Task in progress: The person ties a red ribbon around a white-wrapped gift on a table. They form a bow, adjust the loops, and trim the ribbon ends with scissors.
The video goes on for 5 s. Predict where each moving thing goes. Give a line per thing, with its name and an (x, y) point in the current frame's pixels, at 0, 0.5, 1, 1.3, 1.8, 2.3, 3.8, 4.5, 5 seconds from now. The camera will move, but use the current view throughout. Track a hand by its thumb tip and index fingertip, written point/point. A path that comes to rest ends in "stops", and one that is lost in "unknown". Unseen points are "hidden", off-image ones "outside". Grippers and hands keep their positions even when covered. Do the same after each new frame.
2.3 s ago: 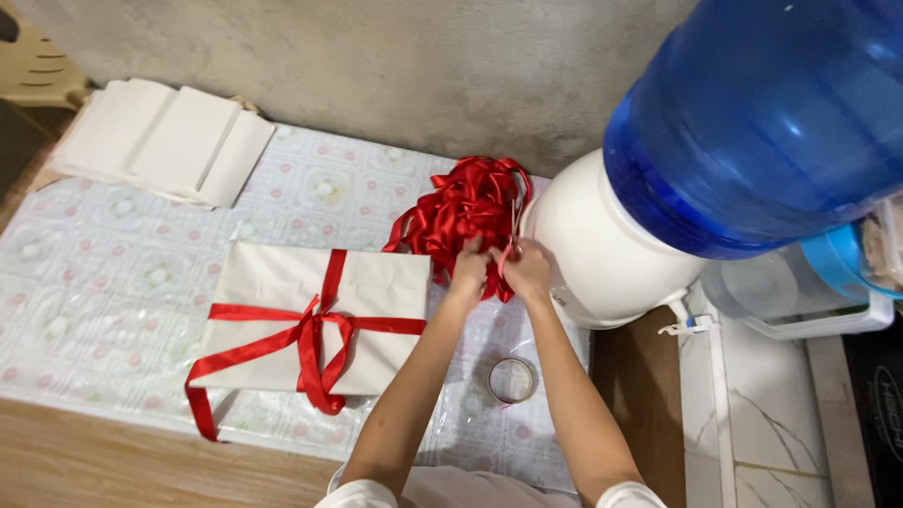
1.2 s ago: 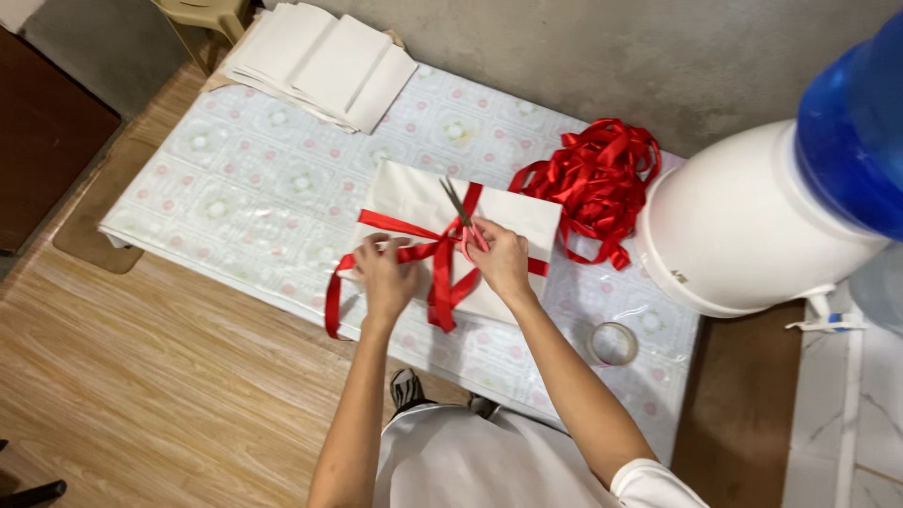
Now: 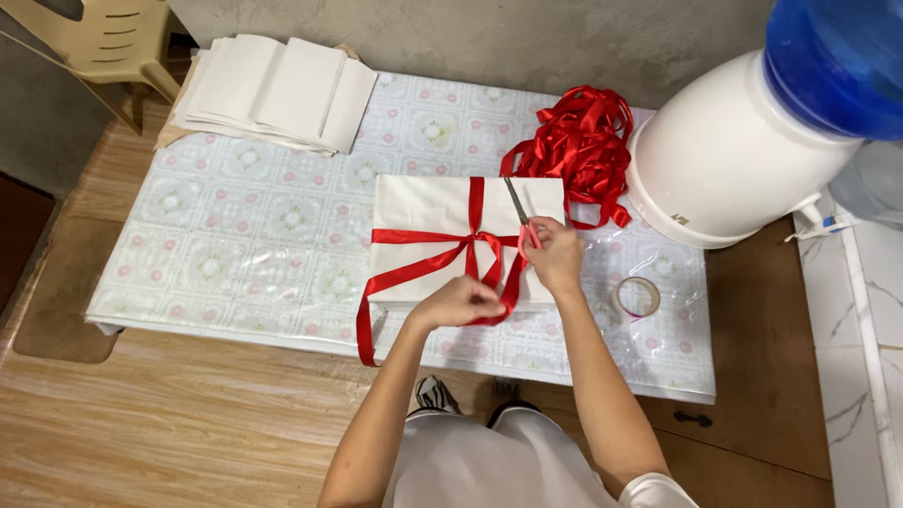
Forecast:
pink-handled scissors: (523, 220) (516, 235) (566, 228) (575, 227) (564, 234) (541, 214) (530, 206) stops
left hand: (501, 312)/(499, 314) (498, 254)/(491, 240) (506, 249)/(506, 245) (517, 254)/(512, 245) (508, 259)/(501, 262) (461, 246)/(456, 242) (455, 234)/(447, 237) (461, 211)/(465, 206) (454, 205)/(455, 196)
right hand: (525, 236)/(531, 221) (497, 248)/(497, 225) (522, 248)/(528, 225) (528, 249)/(534, 228) (532, 256)/(539, 239) (516, 232)/(515, 227) (494, 235)/(495, 229) (497, 215)/(494, 210) (497, 199)/(492, 207)

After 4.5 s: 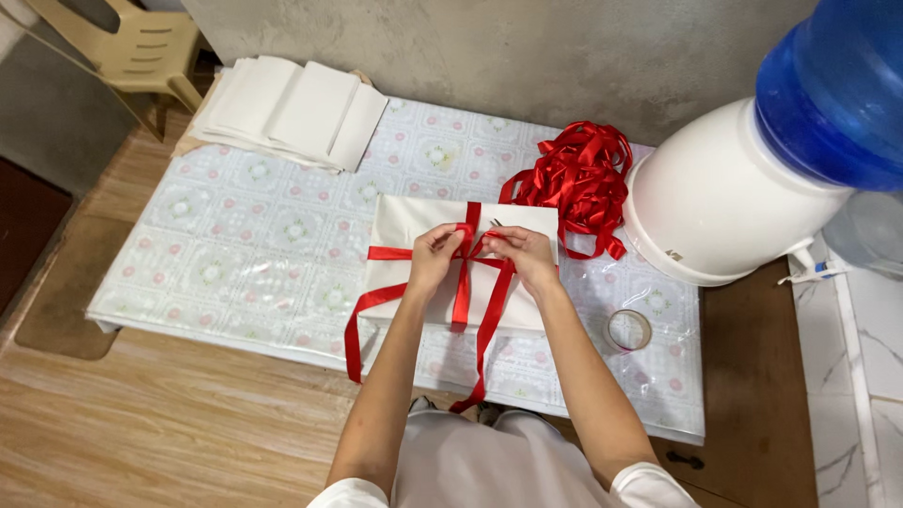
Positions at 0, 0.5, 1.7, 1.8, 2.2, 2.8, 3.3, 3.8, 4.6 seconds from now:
left hand: (460, 234)/(466, 229) (455, 228)/(457, 220) (464, 237)/(445, 218) (461, 238)/(441, 228) (468, 256)/(476, 218) (475, 260)/(474, 220) stops
right hand: (496, 240)/(493, 235) (496, 225)/(492, 232) (489, 225)/(488, 214) (488, 227)/(487, 214) (496, 220)/(492, 213) (550, 214)/(542, 218) (526, 231)/(522, 228) (523, 248)/(514, 246) (495, 255)/(499, 253)

